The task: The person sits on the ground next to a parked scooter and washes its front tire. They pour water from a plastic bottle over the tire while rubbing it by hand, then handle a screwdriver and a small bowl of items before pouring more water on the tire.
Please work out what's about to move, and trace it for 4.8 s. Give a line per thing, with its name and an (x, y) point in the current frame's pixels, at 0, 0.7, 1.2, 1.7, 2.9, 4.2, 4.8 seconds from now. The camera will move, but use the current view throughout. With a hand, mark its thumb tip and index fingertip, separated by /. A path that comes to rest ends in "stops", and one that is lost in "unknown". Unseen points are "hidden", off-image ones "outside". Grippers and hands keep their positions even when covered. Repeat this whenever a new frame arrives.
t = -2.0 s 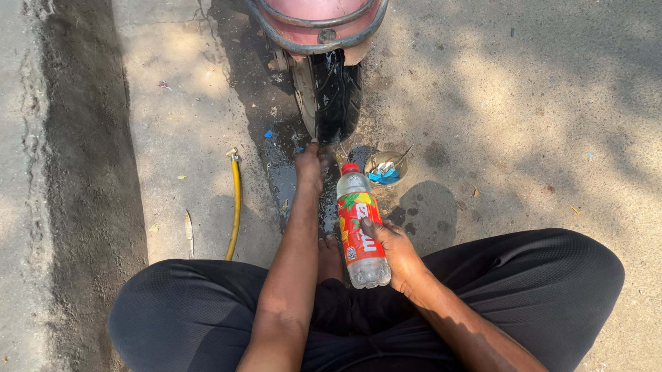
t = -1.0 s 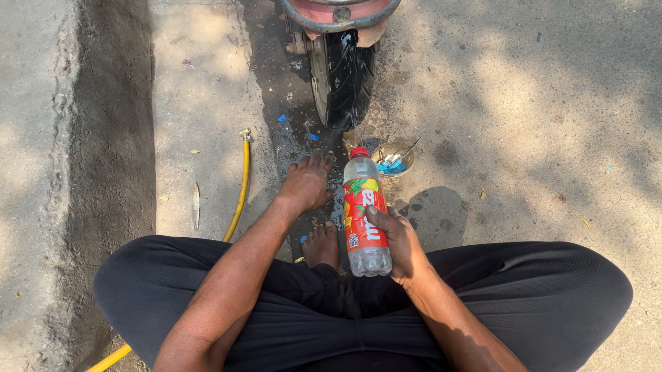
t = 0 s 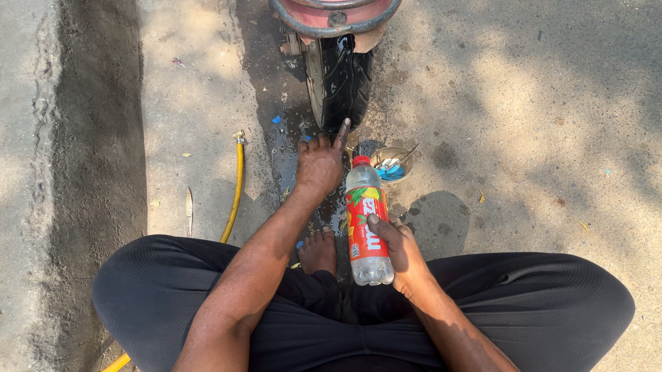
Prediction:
plastic Maaza bottle with red cap: (367, 222) (368, 220) (364, 210) (362, 207) (355, 199) (369, 222) (398, 241)
scooter front wheel with black tire: (340, 85) (341, 82) (344, 91) (345, 93) (354, 111) (332, 97) (332, 97)
left hand: (340, 159)/(344, 121) (354, 128)/(318, 92) (356, 135)/(325, 88) (354, 122)/(328, 84) (322, 124)/(346, 118) (199, 7)/(207, 8) outside
right hand: (373, 218)/(366, 217) (379, 219)/(373, 216) (373, 222)/(370, 222) (375, 222)/(371, 222) (373, 227)/(371, 223) (383, 195)/(363, 199) (421, 188)/(389, 183)

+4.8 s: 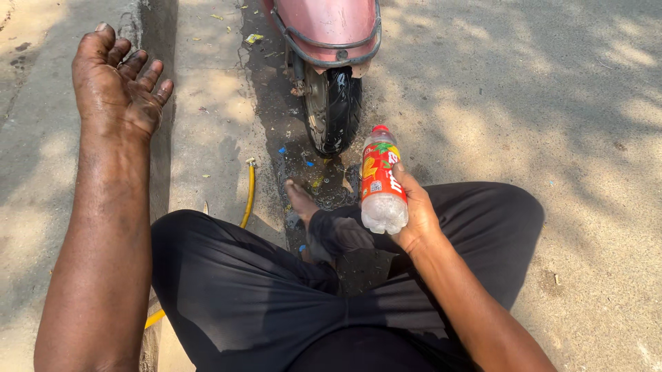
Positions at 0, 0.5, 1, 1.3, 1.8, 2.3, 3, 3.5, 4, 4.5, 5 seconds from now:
plastic Maaza bottle with red cap: (383, 181) (384, 195) (518, 207) (491, 251) (490, 242) stops
small round bowl: (378, 174) (378, 174) (378, 174) (378, 174) (369, 190) (344, 206) (348, 208) (355, 213) (351, 200) (345, 199) (356, 216)
blue T-handle spiral reamer: hidden hidden hidden hidden hidden hidden (385, 178) (401, 234) (394, 169) (395, 181) (396, 193)
blue T-handle needle tool: hidden hidden hidden hidden hidden hidden hidden (351, 217) (409, 196) (404, 192) (400, 188)
plastic packet of repair strips: (375, 176) (375, 176) (375, 176) (375, 176) (370, 187) (345, 203) (348, 206) (347, 202) (345, 198) (339, 197) (358, 191)
left hand: (106, 35)/(130, 38) (83, 81)/(118, 77) (214, 175)/(217, 169) (323, 208)/(318, 190) (360, 207)/(356, 196) (336, 227)/(331, 217) (341, 234)/(334, 219) (350, 240)/(343, 226) (341, 225)/(336, 214) (337, 223)/(333, 212) (349, 242)/(347, 230)
right hand: (398, 165)/(375, 171) (391, 199)/(381, 197) (501, 226)/(531, 219) (476, 261)/(513, 261) (483, 306)/(497, 305) (377, 200)/(384, 188) (433, 173)/(421, 177) (356, 213)/(364, 213) (414, 154)/(411, 164) (386, 210)/(385, 203) (349, 230)/(349, 221)

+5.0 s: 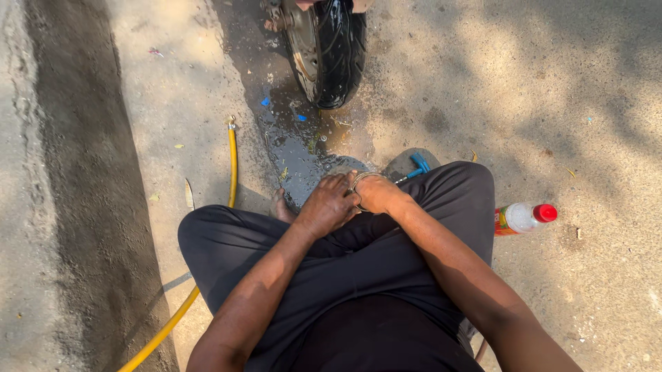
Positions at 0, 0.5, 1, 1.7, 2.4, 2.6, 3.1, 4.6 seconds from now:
small round bowl: (362, 188) (341, 174) (342, 168) stops
plastic packet of repair strips: (363, 159) (393, 156) (374, 194) (371, 184) (386, 224) (385, 221) (375, 233) (349, 171)
left hand: (355, 211)/(352, 197) (341, 197)/(331, 181) (372, 198)/(376, 176) (361, 181)/(364, 168) (354, 199)/(379, 206) (352, 195)/(376, 200) (375, 220)/(377, 210) (357, 189)/(348, 168)
right hand: (354, 195)/(353, 184) (395, 191)/(401, 160) (375, 195)/(372, 183) (367, 180)/(356, 190) (426, 210)/(393, 205) (426, 202)/(394, 196) (390, 218)/(400, 203) (407, 139)/(399, 137)

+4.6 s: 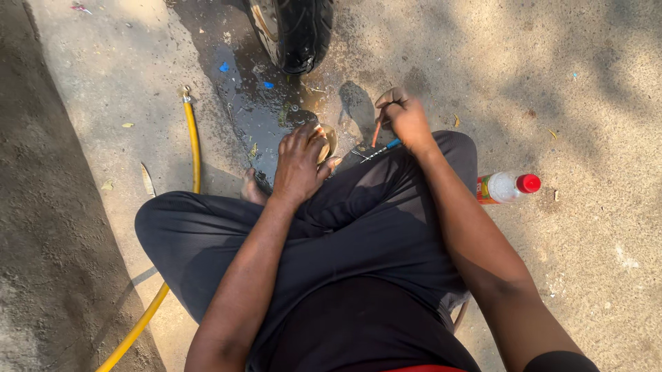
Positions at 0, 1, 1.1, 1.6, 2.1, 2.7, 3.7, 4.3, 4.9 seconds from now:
blue T-handle needle tool: hidden (395, 125) (395, 125) (396, 128) (373, 132) (332, 167) (345, 181) (298, 172) (326, 131)
plastic packet of repair strips: (323, 145) (319, 139) (319, 140) (320, 141) (318, 143) hidden (311, 162) stops
reddish-brown tire repair strip: (378, 130) hidden hidden hidden hidden hidden (389, 157) (374, 126) hidden
left hand: (333, 163)/(322, 140) (320, 150)/(312, 135) (319, 151)/(312, 136) (313, 149)/(305, 136) (325, 148)/(312, 117) (351, 157)/(348, 149) (342, 171)/(347, 159) (300, 146)/(291, 140) (326, 131)/(315, 117)
right hand: (385, 105)/(376, 102) (361, 146)/(359, 144) (360, 143)/(360, 143) (360, 141)/(360, 141) (368, 108)/(377, 97) (325, 181)/(352, 90) (372, 156)/(374, 152) (376, 115)/(378, 115) (359, 153)/(361, 146)

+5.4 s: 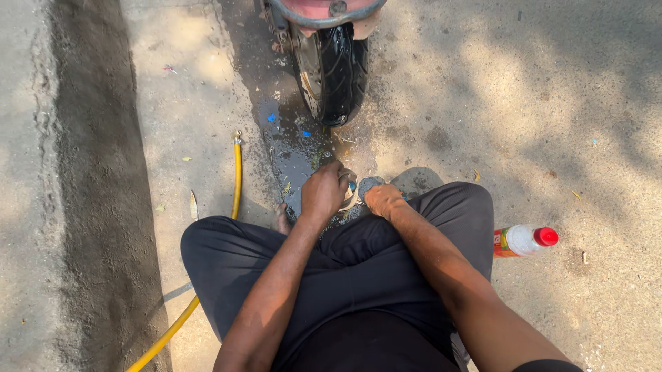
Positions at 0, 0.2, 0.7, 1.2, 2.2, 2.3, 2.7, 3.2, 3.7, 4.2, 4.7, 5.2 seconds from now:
blue T-handle plug insertion tool: hidden (390, 169) (371, 209) (362, 213) (363, 188) (360, 186) (393, 206) (405, 217) (400, 208) (339, 189) (364, 190) (363, 190)
reddish-brown tire repair strip: hidden hidden (380, 190) (383, 191) (393, 191) (394, 194) (409, 200) (419, 211) (417, 204) (408, 197) (401, 192) (403, 191)
left hand: (347, 178)/(339, 171) (343, 180)/(334, 168) (377, 182)/(386, 169) (365, 185)/(365, 194) (390, 208)/(389, 171) (385, 210)/(386, 170) (384, 224)/(386, 197) (402, 233)/(396, 217) (385, 220)/(383, 204) (370, 206)/(365, 194) (385, 216)/(383, 196) (399, 210)/(397, 194)
right hand: (372, 202)/(372, 198) (378, 180)/(383, 174) (373, 196)/(376, 184) (373, 200)/(369, 184) (394, 201)/(399, 197) (394, 204)/(400, 199) (404, 206)/(414, 184) (414, 219)/(422, 212) (409, 212)/(416, 208) (385, 187)/(391, 194) (405, 196)/(404, 194) (402, 200)/(405, 194)

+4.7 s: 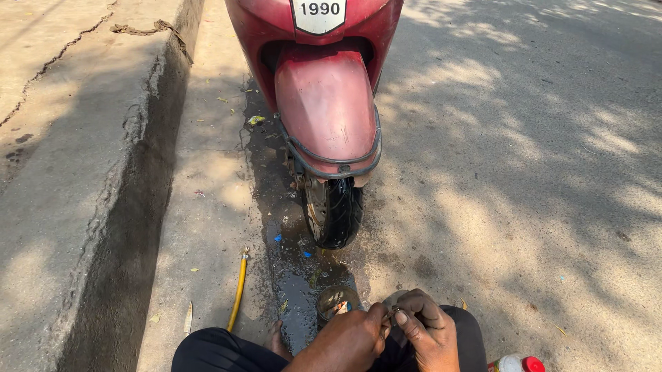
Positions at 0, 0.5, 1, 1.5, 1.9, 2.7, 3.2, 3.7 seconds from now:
blue T-handle plug insertion tool: (360, 309) (359, 308) (346, 309) (342, 311) (338, 313) (344, 312) (337, 363) (337, 357)
reddish-brown tire repair strip: (393, 313) (395, 312) (388, 319) (382, 326) (378, 331) (370, 324) (364, 320) (348, 303)
left hand: (379, 336)/(377, 316) (392, 330)/(389, 315) (373, 328)/(369, 312) (369, 343)/(367, 337) (359, 338)/(358, 328) (370, 346)/(368, 339) (378, 346)/(374, 349) (368, 316)/(375, 325)
right hand: (397, 317)/(396, 316) (394, 320)/(397, 315) (386, 314)/(389, 322) (373, 336)/(378, 329) (372, 340)/(380, 333) (346, 352)/(353, 343) (384, 286)/(366, 289) (375, 311)/(370, 314)

